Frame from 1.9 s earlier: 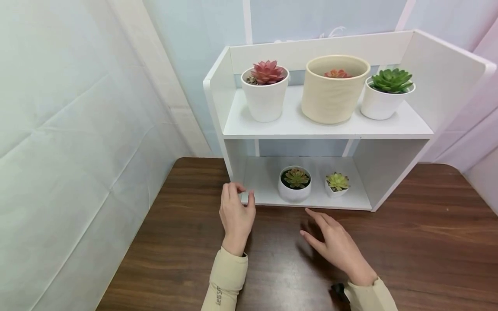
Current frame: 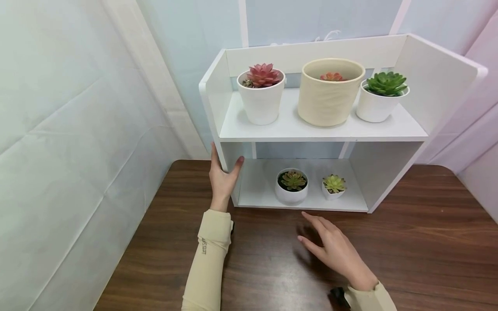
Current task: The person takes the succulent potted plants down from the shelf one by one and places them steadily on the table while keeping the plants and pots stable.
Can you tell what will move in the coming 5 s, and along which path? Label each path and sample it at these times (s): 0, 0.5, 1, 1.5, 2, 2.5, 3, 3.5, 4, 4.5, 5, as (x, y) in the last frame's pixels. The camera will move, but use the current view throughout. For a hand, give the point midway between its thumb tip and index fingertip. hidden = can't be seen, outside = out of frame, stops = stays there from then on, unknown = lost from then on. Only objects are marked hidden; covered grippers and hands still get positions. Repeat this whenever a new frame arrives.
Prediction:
right hand: (306, 227) (306, 226) (305, 224) (300, 224) (287, 228) (283, 210) (283, 193) (282, 181) (288, 166) (286, 158) (283, 148)

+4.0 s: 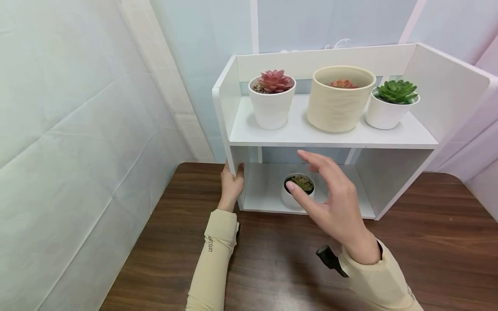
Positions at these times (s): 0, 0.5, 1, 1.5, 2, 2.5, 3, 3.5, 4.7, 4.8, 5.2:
right hand: (299, 171) (298, 162) (294, 153) (291, 142) (289, 136) (289, 128) (288, 124) (285, 120) (282, 113) (281, 112) (278, 109)

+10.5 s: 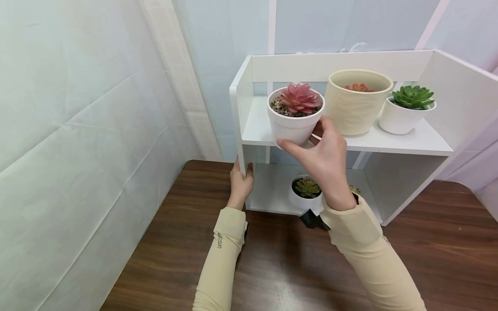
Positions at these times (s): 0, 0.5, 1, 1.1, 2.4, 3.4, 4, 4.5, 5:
white pot with pink-red succulent: (296, 116) (297, 121) (300, 130) (300, 131) (297, 156) (296, 169) (293, 178) (291, 186) (288, 193)
right hand: (298, 128) (299, 134) (302, 142) (301, 143) (300, 170) (301, 182) (298, 193) (297, 200) (296, 205)

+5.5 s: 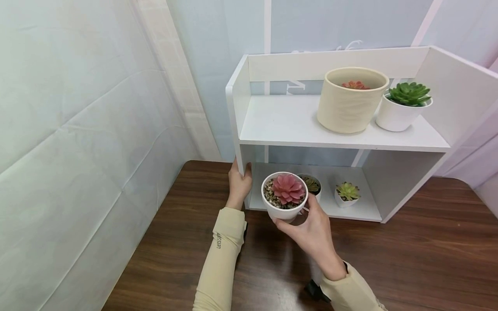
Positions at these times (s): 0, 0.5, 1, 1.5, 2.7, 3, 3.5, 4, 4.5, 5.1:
white pot with pink-red succulent: (284, 197) (283, 201) (283, 206) (282, 209) (280, 215) (280, 216) (279, 218) stops
right hand: (292, 209) (291, 214) (292, 215) (291, 219) (289, 225) (288, 226) (287, 228) stops

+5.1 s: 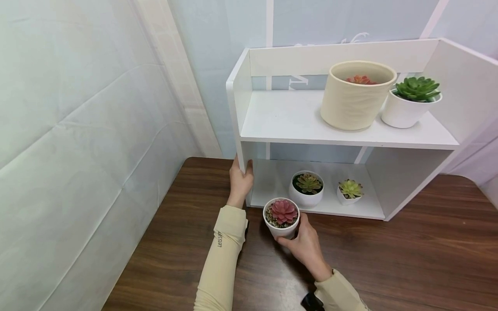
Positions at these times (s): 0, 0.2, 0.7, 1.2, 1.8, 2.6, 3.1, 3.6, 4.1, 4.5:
right hand: (291, 229) (291, 229) (291, 231) (292, 231) (293, 229) (300, 229) (306, 222) (311, 214) (316, 209) (323, 204)

